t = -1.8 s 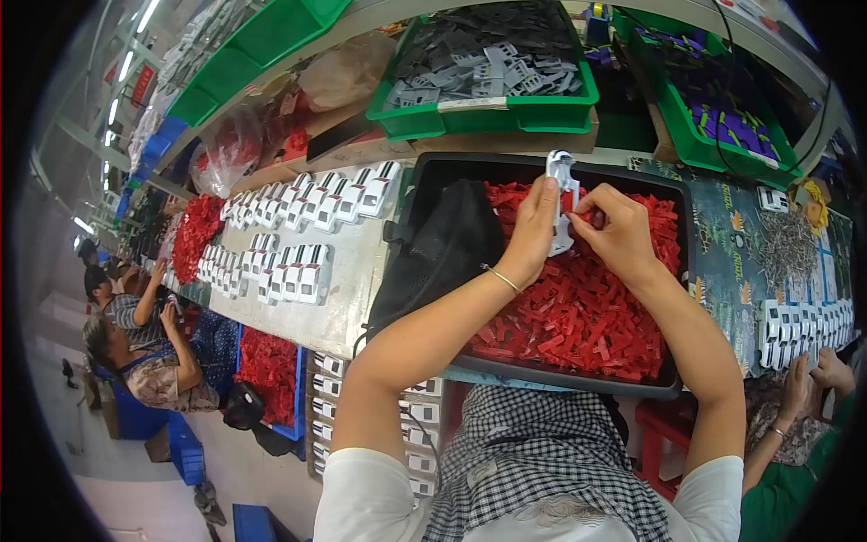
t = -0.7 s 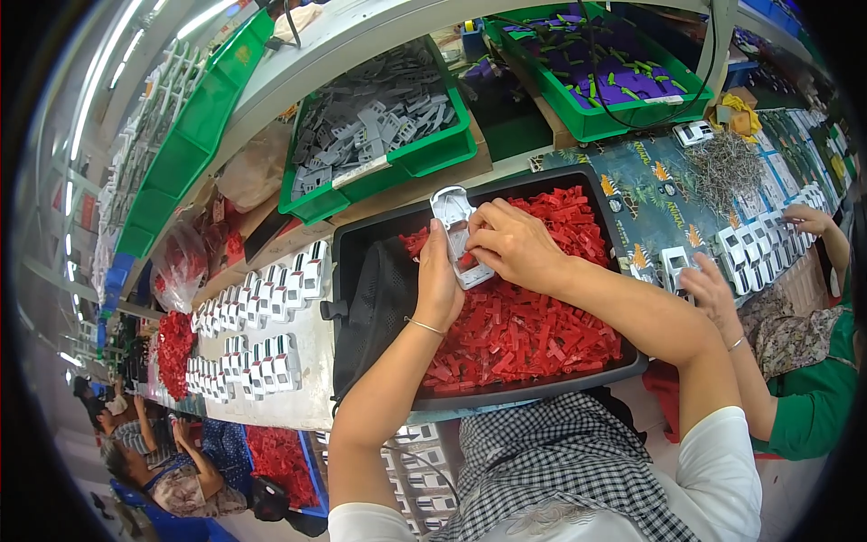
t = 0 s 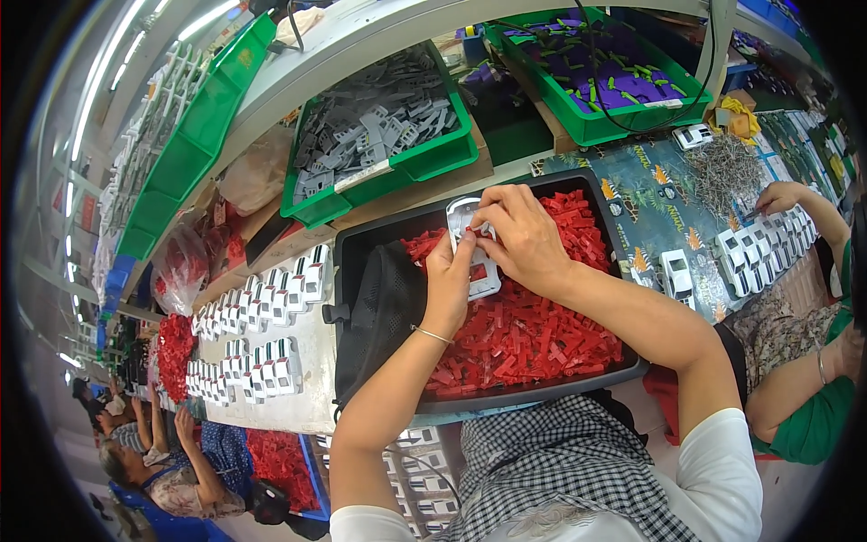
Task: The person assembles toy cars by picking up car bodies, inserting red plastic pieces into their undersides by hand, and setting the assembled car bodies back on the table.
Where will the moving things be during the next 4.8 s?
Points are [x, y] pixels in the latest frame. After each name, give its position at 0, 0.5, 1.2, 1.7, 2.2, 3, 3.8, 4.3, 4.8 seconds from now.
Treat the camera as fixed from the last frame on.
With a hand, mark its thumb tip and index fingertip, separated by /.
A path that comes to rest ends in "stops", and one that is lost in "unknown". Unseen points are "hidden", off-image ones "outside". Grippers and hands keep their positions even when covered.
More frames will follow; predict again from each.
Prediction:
white toy car body: [473, 247] [476, 251] [476, 255] [475, 252] [291, 314] [288, 344] [293, 364] stops
white toy car body: [677, 276] [677, 276] [677, 276] [677, 276] [677, 276] [677, 276] [655, 294] [500, 237] [481, 232]
red plastic piece: hidden hidden hidden hidden hidden hidden hidden [589, 267] [553, 252]
left hand: [469, 232]/[481, 229] [479, 240]/[481, 244] [476, 244]/[480, 242] [476, 248]/[476, 245] [300, 324]/[282, 305] [305, 343]/[284, 328] [637, 301]/[664, 282] [470, 220]/[507, 211] [457, 209]/[489, 213]
right hand: [485, 238]/[484, 221] [488, 233]/[480, 202] [485, 239]/[480, 211] [483, 237]/[479, 216] [585, 283]/[576, 262] [581, 285]/[572, 268] [543, 308]/[534, 304] [565, 271]/[569, 258] [498, 242]/[486, 232]

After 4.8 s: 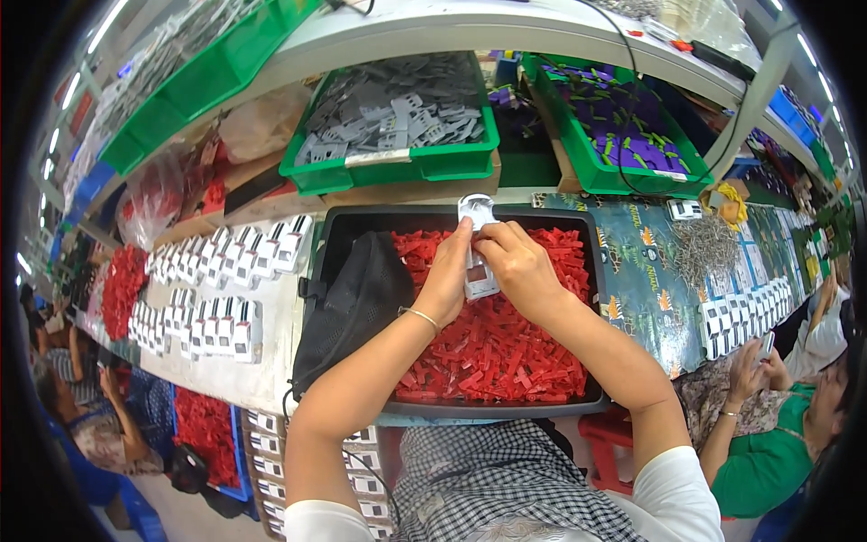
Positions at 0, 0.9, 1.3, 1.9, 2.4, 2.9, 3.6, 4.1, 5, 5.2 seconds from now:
white toy car body: [478, 245] [487, 257] [494, 262] [486, 252] [226, 268] [276, 288] [259, 319] stops
white toy car body: hidden hidden hidden hidden hidden hidden [579, 373] [456, 365] [424, 251] [425, 249]
red plastic piece: [544, 281] [489, 244] hidden hidden hidden hidden hidden hidden hidden hidden
left hand: [462, 217]/[489, 229] [486, 239]/[495, 239] [493, 250]/[497, 248] [484, 248]/[486, 242] [238, 275]/[220, 261] [297, 282]/[274, 269] [521, 416]/[515, 403] [440, 371]/[438, 356] [417, 224]/[423, 221] [415, 225]/[422, 220]
right hand: [492, 258]/[484, 246] [498, 248]/[504, 211] [500, 244]/[501, 214] [493, 244]/[499, 212] [619, 287]/[620, 270] [624, 341]/[640, 307] [580, 399]/[563, 355] [525, 302]/[528, 299] [473, 298]/[469, 289] [466, 278]/[471, 270]

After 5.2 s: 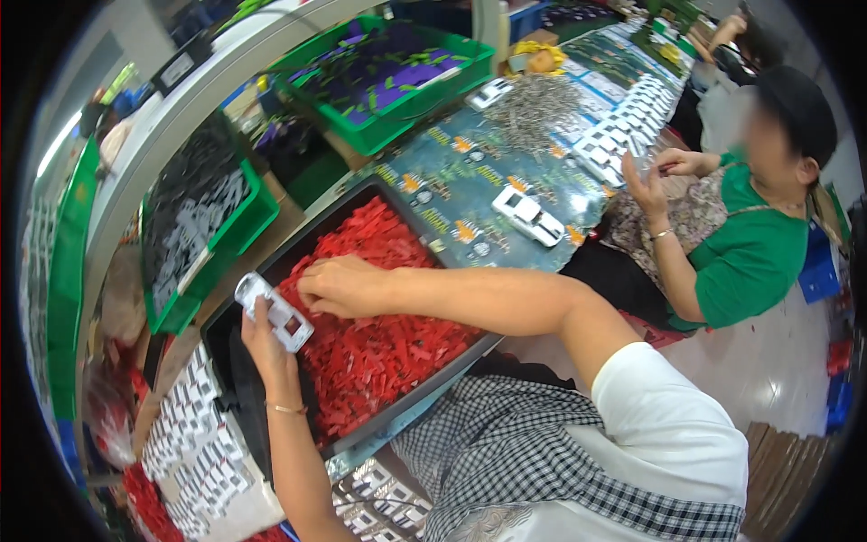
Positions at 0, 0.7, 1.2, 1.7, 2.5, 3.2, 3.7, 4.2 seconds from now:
white toy car body: [274, 312] [290, 319] [298, 309] [300, 310] [309, 313] [316, 315] [317, 317] [315, 307]
left hand: [258, 297]/[262, 288] [260, 302]/[277, 292] [269, 296]/[282, 285] [279, 306]/[291, 295] [299, 299]/[297, 288] [314, 306]/[311, 294] [312, 310]/[312, 297] [314, 317]/[289, 294]
right hand: [316, 310]/[315, 300] [286, 319]/[286, 309] [313, 317]/[313, 309] [305, 304]/[302, 295] [310, 300]/[290, 264] [317, 298]/[310, 277] [315, 303]/[310, 282] [325, 294]/[318, 282]

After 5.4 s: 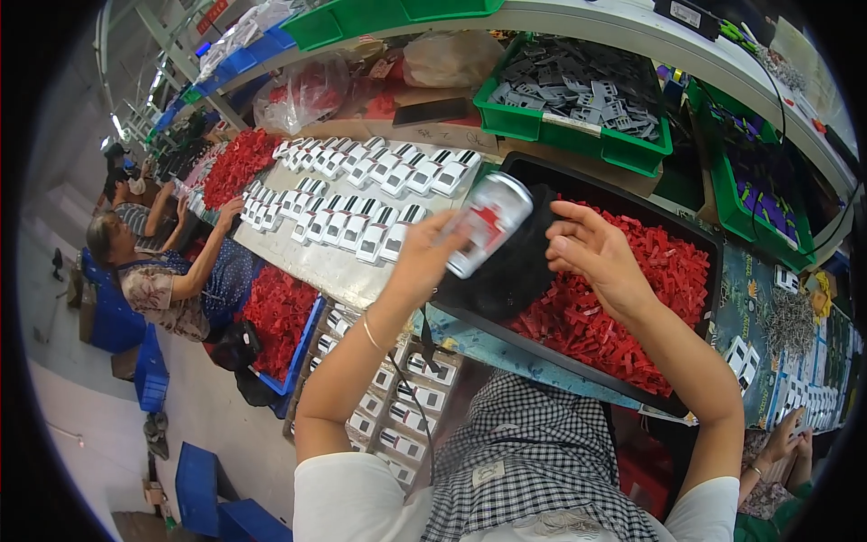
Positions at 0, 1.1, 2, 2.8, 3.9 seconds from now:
white toy car body: [486, 224] [385, 231] hidden [405, 234] [405, 234]
white toy car body: [734, 358] [734, 358] [713, 357] [634, 248] [626, 231]
left hand: [468, 228]/[478, 219] [398, 248]/[390, 218] [481, 208]/[488, 186] [635, 243]/[632, 246] [612, 206]/[620, 210]
right hand: [559, 240]/[551, 210] [611, 263]/[605, 248] [683, 378]/[702, 355] [670, 306]/[670, 291] [616, 228]/[629, 210]

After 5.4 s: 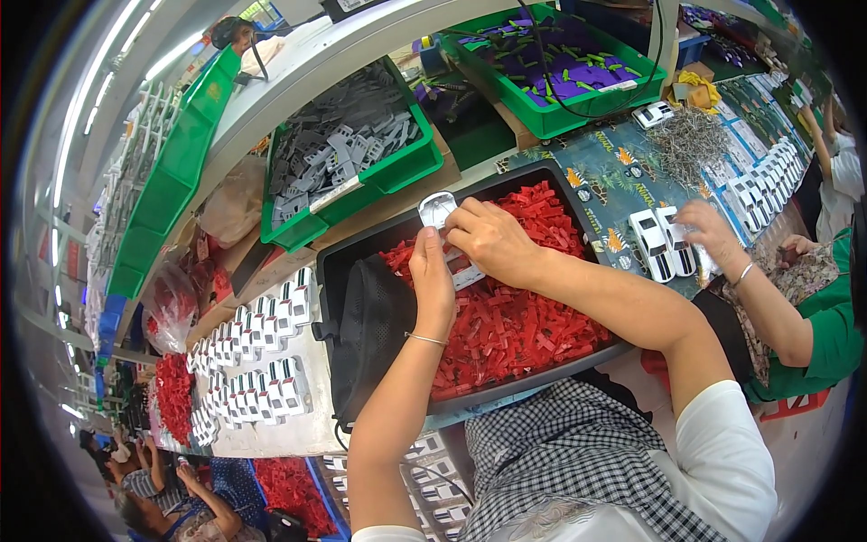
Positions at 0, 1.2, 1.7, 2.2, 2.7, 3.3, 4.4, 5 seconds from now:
white toy car body: [450, 240] [454, 246] [460, 247] [455, 250] [460, 251] [315, 315] [288, 374] [284, 386]
white toy car body: [652, 245] [652, 245] [652, 245] [652, 245] [652, 245] [652, 245] [659, 234] [665, 232]
left hand: [423, 228]/[447, 226] [449, 234]/[454, 232] [455, 235]/[459, 235] [452, 234]/[456, 239] [458, 239]/[463, 239] [319, 293]/[326, 291] [308, 369]/[285, 361] [441, 309]/[428, 277]
right hand: [464, 247]/[461, 242] [460, 231]/[459, 222] [463, 230]/[465, 220] [458, 231]/[456, 201] [463, 232]/[459, 207] [547, 225]/[543, 206] [667, 272]/[667, 242] [696, 221]/[692, 216]

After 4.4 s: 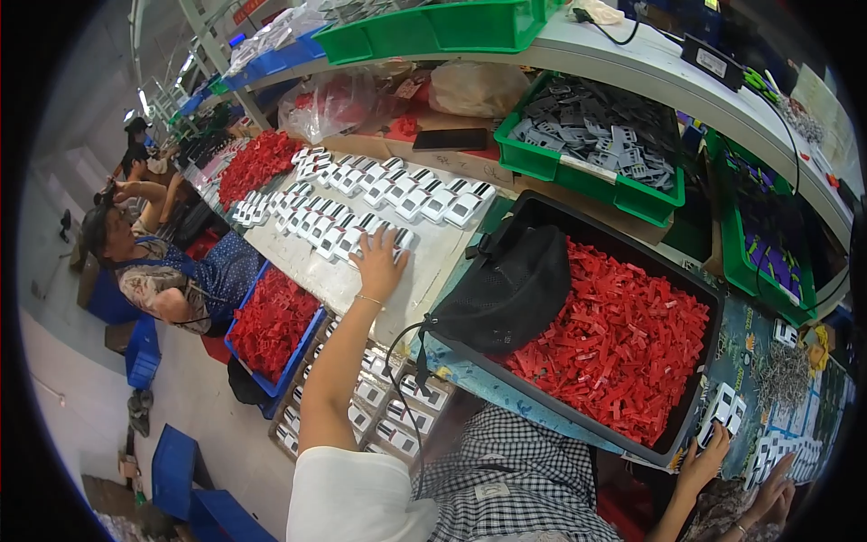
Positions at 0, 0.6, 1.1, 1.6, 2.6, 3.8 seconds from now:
white toy car body: [714, 415] [724, 416] [654, 369] [621, 245] [626, 278] [632, 290]
left hand: [406, 255]/[394, 232] [600, 324]/[619, 296] [658, 370]/[662, 361] [624, 235]/[632, 238] [631, 253]/[641, 271] [640, 278]/[638, 285]
right hand: [698, 444]/[719, 424] [751, 427]/[753, 421] [686, 347]/[687, 341] [635, 335]/[640, 325] [634, 308]/[631, 302] [648, 278]/[662, 254]

